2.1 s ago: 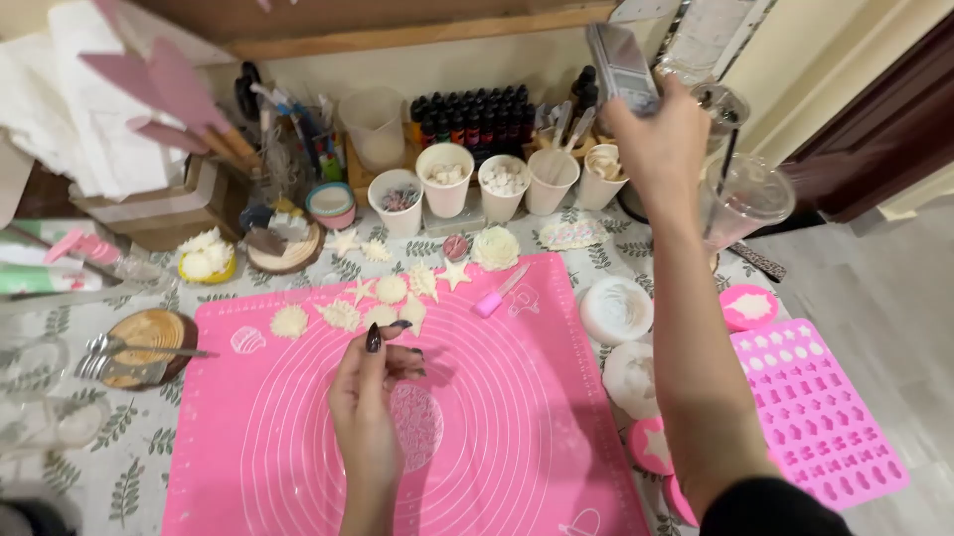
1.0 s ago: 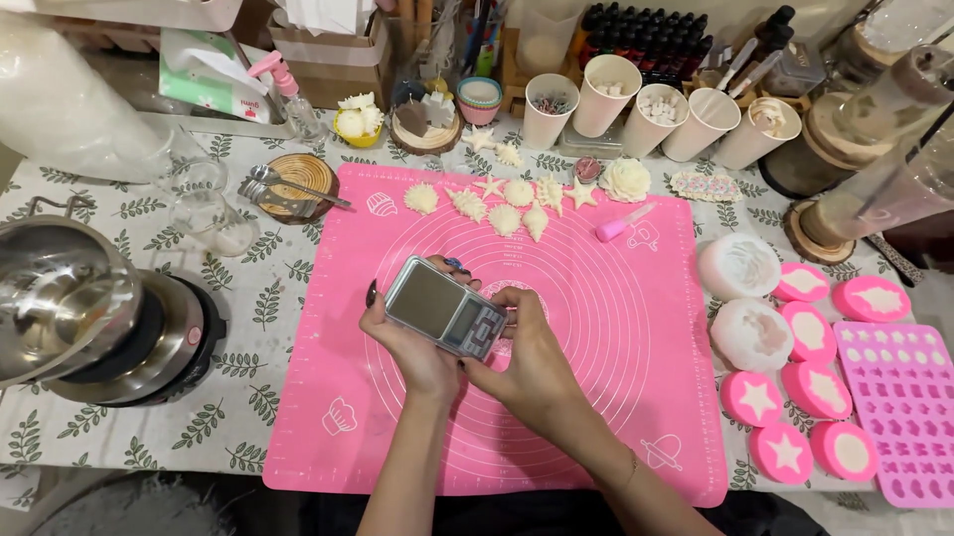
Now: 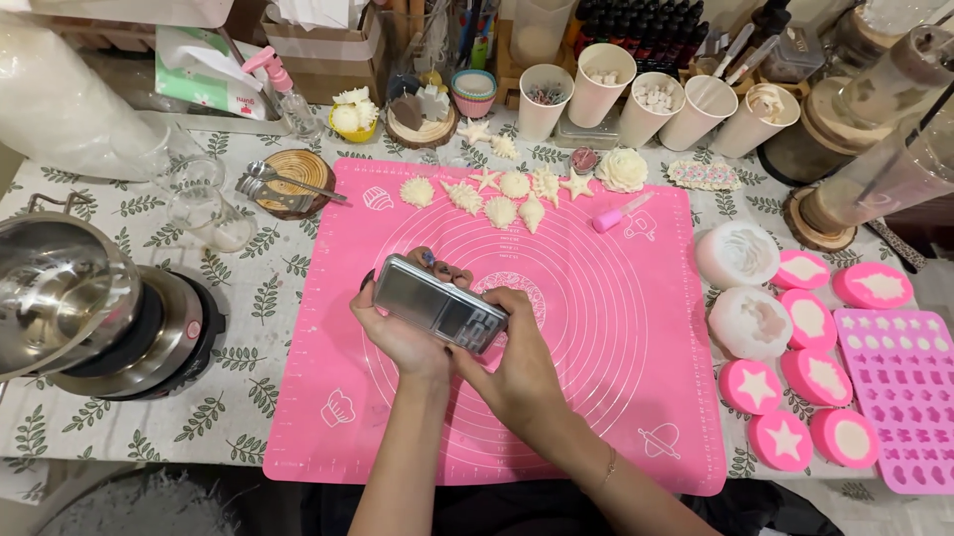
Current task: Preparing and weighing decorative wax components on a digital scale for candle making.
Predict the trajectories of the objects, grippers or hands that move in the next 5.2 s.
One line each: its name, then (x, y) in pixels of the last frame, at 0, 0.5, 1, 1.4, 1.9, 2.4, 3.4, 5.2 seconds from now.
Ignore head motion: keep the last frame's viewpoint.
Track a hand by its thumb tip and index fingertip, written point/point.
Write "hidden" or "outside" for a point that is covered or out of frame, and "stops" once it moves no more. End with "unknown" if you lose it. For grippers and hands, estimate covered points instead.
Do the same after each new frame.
silver pocket digital scale with clear lid: (440, 305) (447, 302) (472, 298) (471, 294) (476, 293) (479, 297) (497, 297) (494, 289)
left hand: (366, 278)/(420, 264) (379, 282)/(443, 262) (414, 274)/(472, 255) (415, 267)/(470, 250) (425, 265)/(477, 255) (444, 264)/(475, 245) (430, 275)/(434, 267) (383, 291)/(362, 263)
right hand: (455, 351)/(487, 296) (462, 349)/(484, 287) (474, 331)/(511, 287) (469, 327)/(505, 283) (479, 320)/(503, 287) (487, 368)/(479, 337) (531, 342)/(522, 321) unknown

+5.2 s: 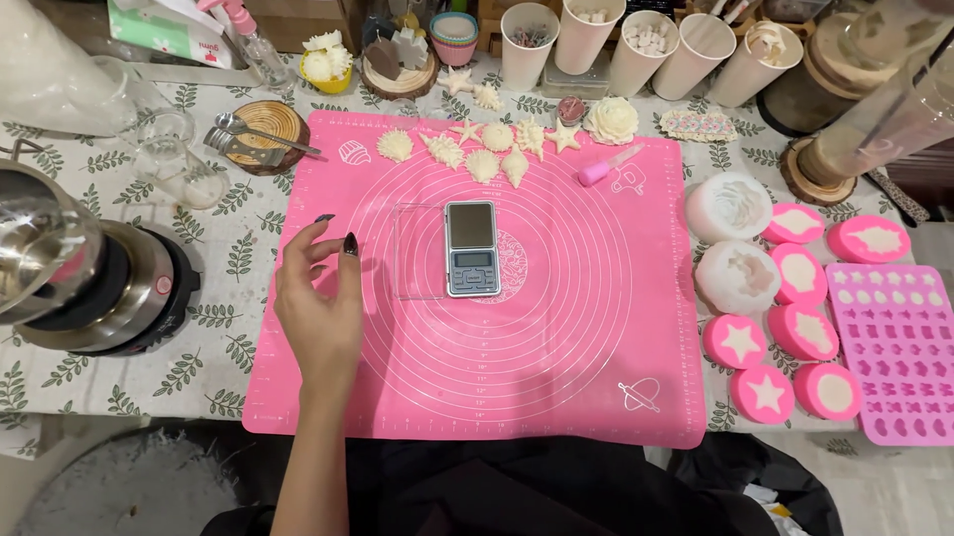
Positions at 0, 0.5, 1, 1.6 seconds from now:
left hand: (349, 251)/(326, 222) (358, 260)/(330, 230) (377, 275)/(354, 248) (379, 286)/(361, 256)

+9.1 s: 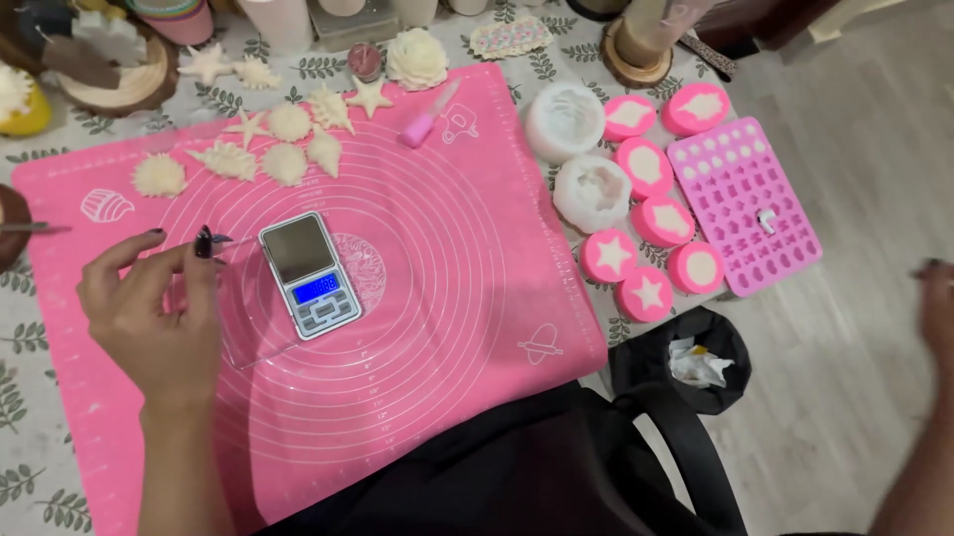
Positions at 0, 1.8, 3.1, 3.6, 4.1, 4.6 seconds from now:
left hand: (200, 258)/(206, 264) (196, 302)/(163, 273) (129, 350)/(71, 316) (157, 343)/(97, 306) (197, 308)/(166, 283) (254, 260)/(244, 236)

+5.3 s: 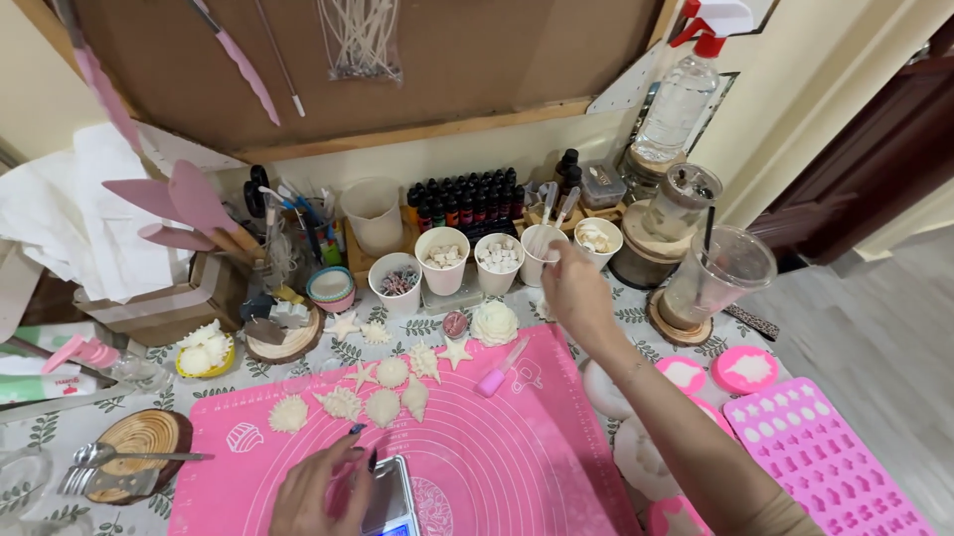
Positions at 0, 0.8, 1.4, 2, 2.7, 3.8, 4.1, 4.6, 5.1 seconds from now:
pale pink paper cup: (540, 253) (540, 253) (557, 265) (560, 298) (391, 280) (423, 305) (455, 323) (419, 251) (431, 241)
bunch of clear plastic droppers: (558, 208) (558, 215) (603, 237) (630, 270) (621, 278) (622, 295) (618, 299) (613, 308) (621, 314)
pile of pink wax chunks: hidden hidden (553, 268) (554, 302) hidden (432, 315) (445, 316) (447, 285) (449, 259)
left hand: (362, 470)/(351, 434) (547, 308)/(511, 235) (563, 294)/(543, 224) (574, 336)/(546, 259) (418, 298)/(347, 244) (450, 330)/(411, 277) (478, 347)/(442, 289) (426, 282)/(409, 217) (425, 247)/(464, 209)
right hand: (549, 267)/(557, 243) (555, 199)/(561, 191) (603, 249)/(602, 229) (629, 282)/(623, 257) (655, 276)/(644, 264) (657, 299)/(648, 280) (650, 302)/(638, 283) (642, 309)/(631, 289) (648, 314)/(638, 294)

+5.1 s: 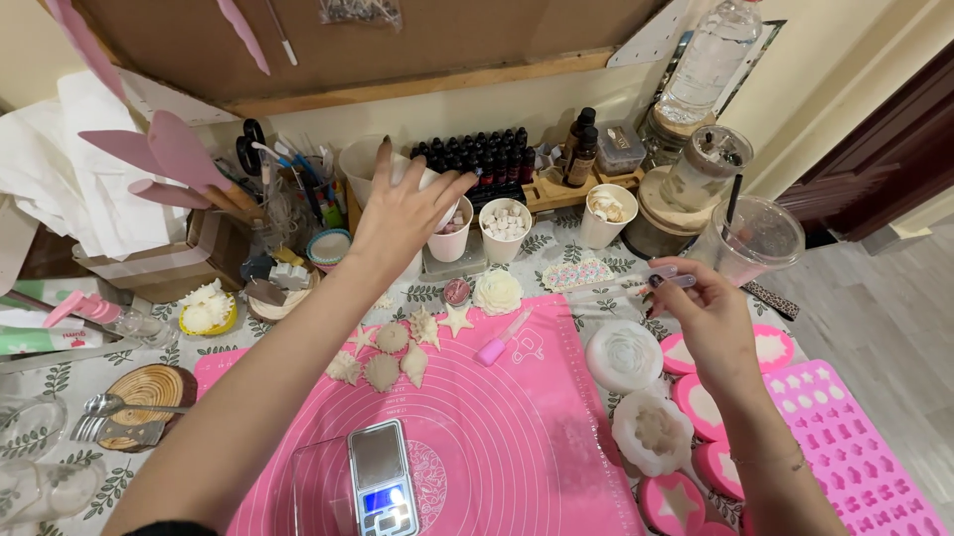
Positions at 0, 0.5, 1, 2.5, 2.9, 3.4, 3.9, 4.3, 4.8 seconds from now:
white wax rose: (496, 290) (496, 290) (496, 290) (496, 290) (486, 280) (497, 278) (363, 438) stops
pale pink paper cup: (435, 201) (431, 244) (539, 310) (547, 223) stops
bunch of clear plastic droppers: (634, 287) (636, 269) (599, 281) (549, 165) stops
left hand: (426, 208)/(468, 167) (455, 269)/(381, 200) (561, 348)/(493, 257) (302, 474)/(194, 457) (322, 479)/(221, 446) (330, 504)/(245, 457) (412, 532)/(327, 418) (402, 524)/(303, 420) (297, 478)/(249, 427)
right hand: (663, 288)/(653, 267) (676, 266)/(667, 250) (582, 306)/(586, 244) (540, 238)/(560, 176) (494, 296)/(506, 245) (491, 297)/(516, 248) (383, 465)/(368, 392) (397, 469)/(377, 394) (489, 398)/(476, 369)

